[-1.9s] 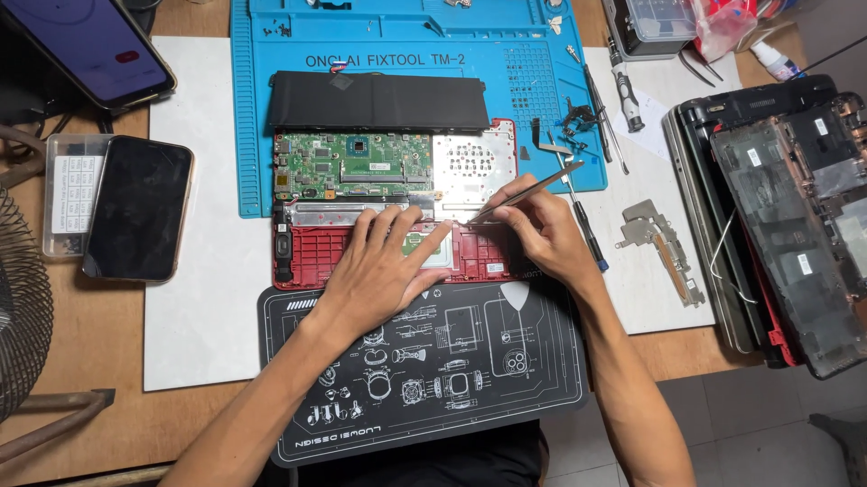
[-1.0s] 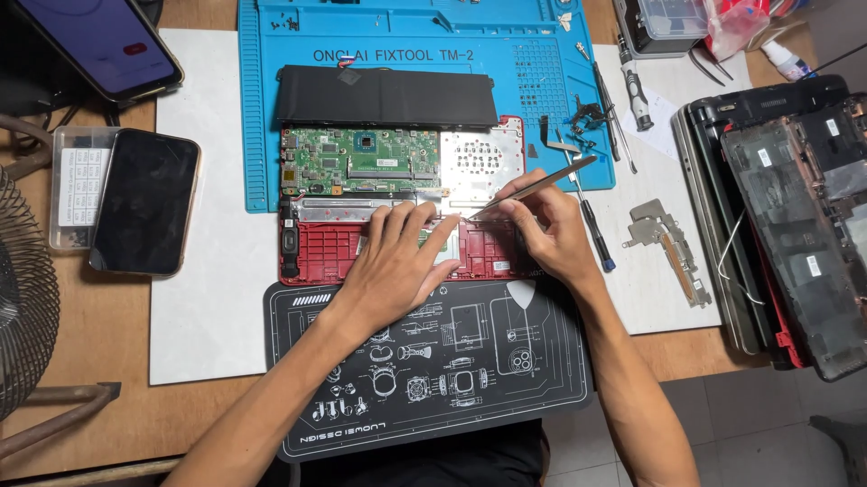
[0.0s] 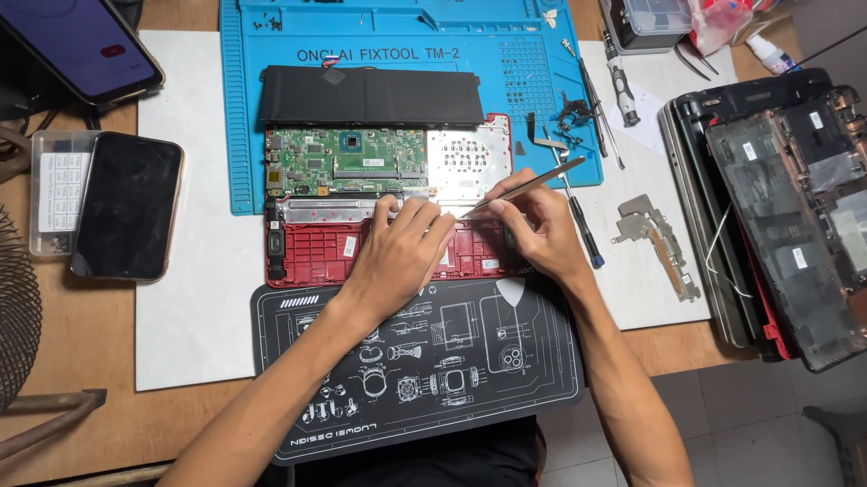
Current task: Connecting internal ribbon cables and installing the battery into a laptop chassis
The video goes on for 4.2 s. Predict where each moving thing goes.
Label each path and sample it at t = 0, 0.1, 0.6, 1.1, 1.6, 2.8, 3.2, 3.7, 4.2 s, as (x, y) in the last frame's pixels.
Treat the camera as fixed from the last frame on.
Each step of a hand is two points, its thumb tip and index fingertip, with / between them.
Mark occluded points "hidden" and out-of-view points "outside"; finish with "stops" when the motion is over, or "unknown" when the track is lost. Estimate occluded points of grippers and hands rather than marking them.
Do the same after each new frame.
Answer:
metal tweezers: (523, 188) (522, 189) (519, 190) (494, 186) (489, 194) (488, 192) (489, 192) (484, 196) (481, 204)
left hand: (449, 232)/(450, 221) (443, 233)/(448, 217) (372, 213)/(393, 203) (386, 240)/(405, 224) (391, 240)/(408, 225) (394, 246)/(408, 226) stops
right hand: (489, 202)/(480, 198) (489, 203)/(480, 200) (488, 204)/(480, 198) (460, 202)/(451, 197) (457, 204)/(449, 198) (456, 203)/(447, 199) (458, 202)/(449, 196) (450, 209)/(445, 204) (450, 213)/(444, 211)

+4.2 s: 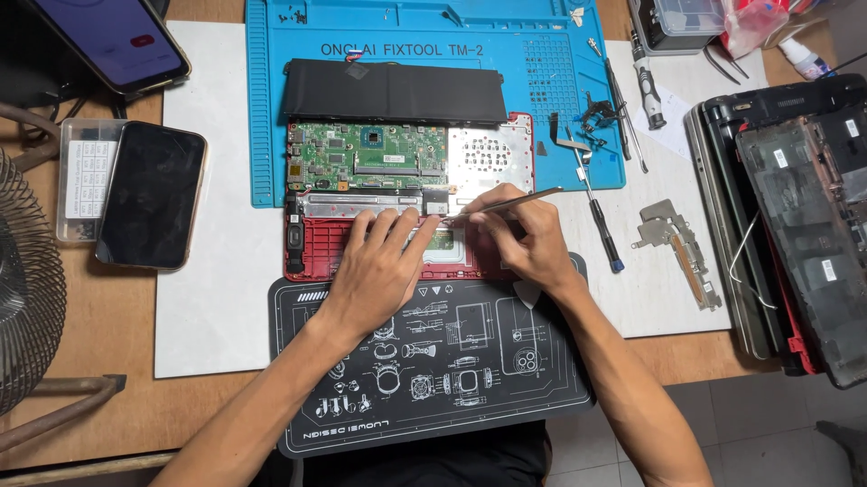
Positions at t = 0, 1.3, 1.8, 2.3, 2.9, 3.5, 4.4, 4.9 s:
left hand: (415, 248)/(433, 222) (396, 233)/(409, 218) (405, 239)/(420, 225) stops

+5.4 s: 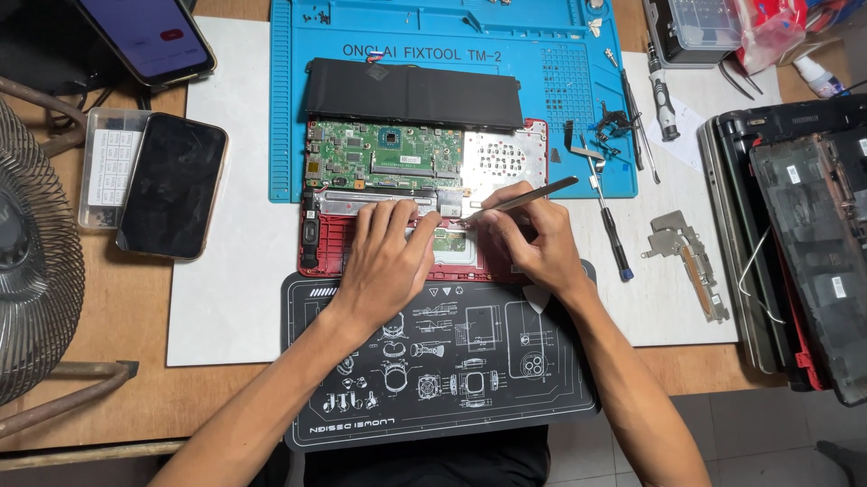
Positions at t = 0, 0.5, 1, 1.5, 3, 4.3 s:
metal tweezers: (520, 199) (518, 202) (522, 205) (518, 213) stops
left hand: (424, 239)/(435, 221) (425, 239)/(434, 222) (423, 238)/(434, 222) (391, 220)/(405, 212) (376, 224)/(384, 220) (380, 225)/(379, 230)
right hand: (485, 210)/(479, 204) (482, 214)/(478, 210) (484, 214)/(479, 214) (484, 218)/(481, 222) stops

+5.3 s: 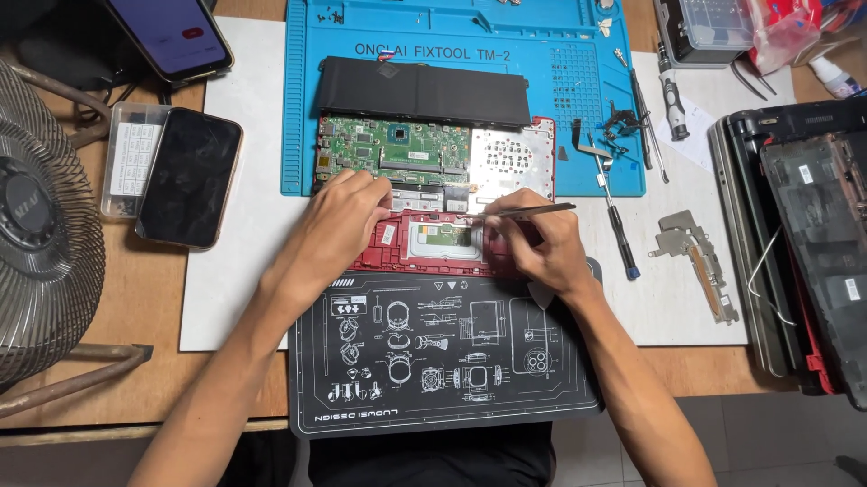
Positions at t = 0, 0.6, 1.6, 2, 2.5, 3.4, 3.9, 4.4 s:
metal tweezers: (523, 211) (520, 211) (524, 212) (525, 211) (525, 213) (531, 215) (550, 213) (620, 191)
left hand: (381, 212)/(390, 198) (385, 215)/(396, 220) (396, 204)/(396, 201) (381, 216)/(404, 213) (381, 210)/(401, 211) (312, 169)/(335, 201) (337, 218)/(368, 220) (345, 210)/(367, 223)
right hand: (488, 215)/(484, 216) (487, 216)/(482, 214) (487, 216)/(482, 215) (488, 216)/(483, 214) (489, 217)/(486, 215) (493, 219)/(492, 216) (507, 207)/(508, 204) (592, 195)/(566, 197)

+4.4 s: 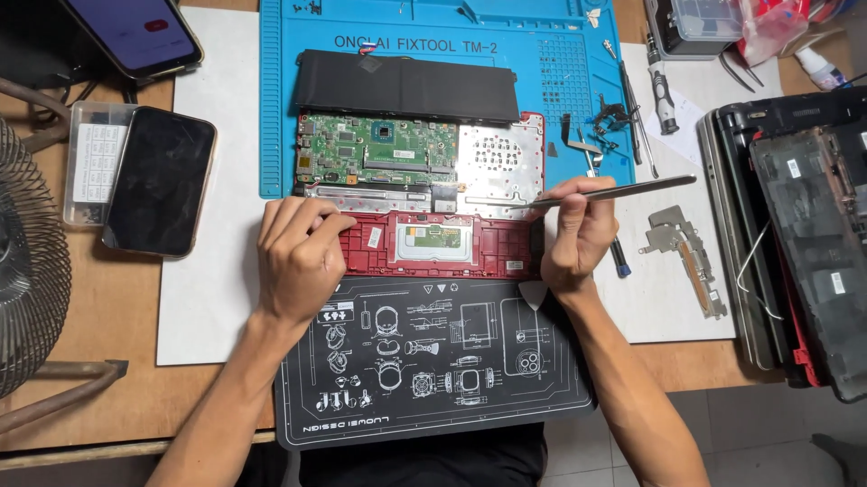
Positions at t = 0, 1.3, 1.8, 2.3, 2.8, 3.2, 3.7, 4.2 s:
metal tweezers: (612, 192) (529, 177) (606, 143) (631, 194) stops
right hand: (583, 197)/(557, 198) (538, 183)/(537, 174) (607, 161)/(613, 154) (636, 218)/(642, 199) (649, 223)/(648, 208) (607, 165)/(606, 158) (597, 156)/(600, 152) (596, 149)/(605, 132)

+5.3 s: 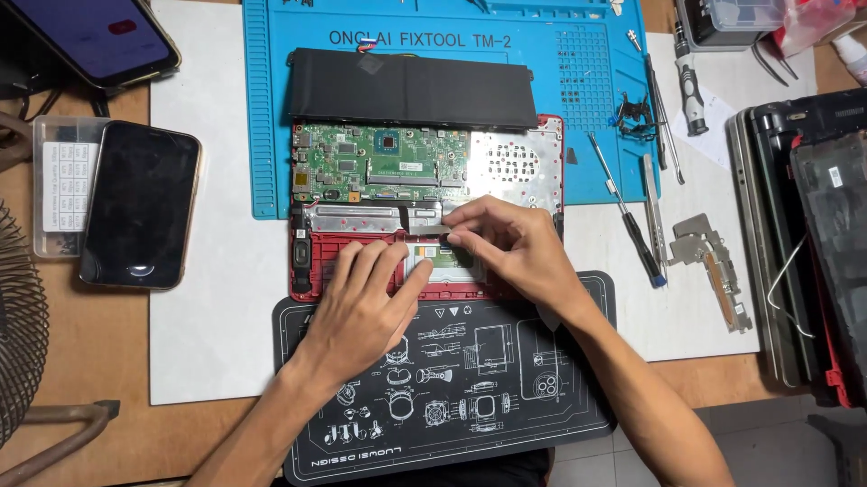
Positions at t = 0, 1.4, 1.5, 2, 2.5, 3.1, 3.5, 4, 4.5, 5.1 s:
metal tweezers: (653, 206) (653, 206) (653, 206) (653, 206) (653, 206) (653, 206) (654, 203) (655, 201) (664, 161) (649, 181)
left hand: (410, 287)/(424, 267) (409, 285)/(425, 265) (409, 285)/(425, 265) (415, 286)/(427, 265) (432, 291)/(446, 258) (434, 290)/(447, 258) (429, 287)/(445, 252) (427, 288)/(446, 249) (435, 287)/(446, 257) (435, 286)/(446, 258)
right hand: (449, 239)/(444, 220) (451, 237)/(443, 225) (451, 237)/(443, 224) (449, 241)/(442, 231) (448, 243)/(444, 234) (449, 242)/(443, 232) (613, 167)/(617, 149) (655, 210)/(660, 183) (657, 159)/(666, 159) (638, 173)/(637, 172)

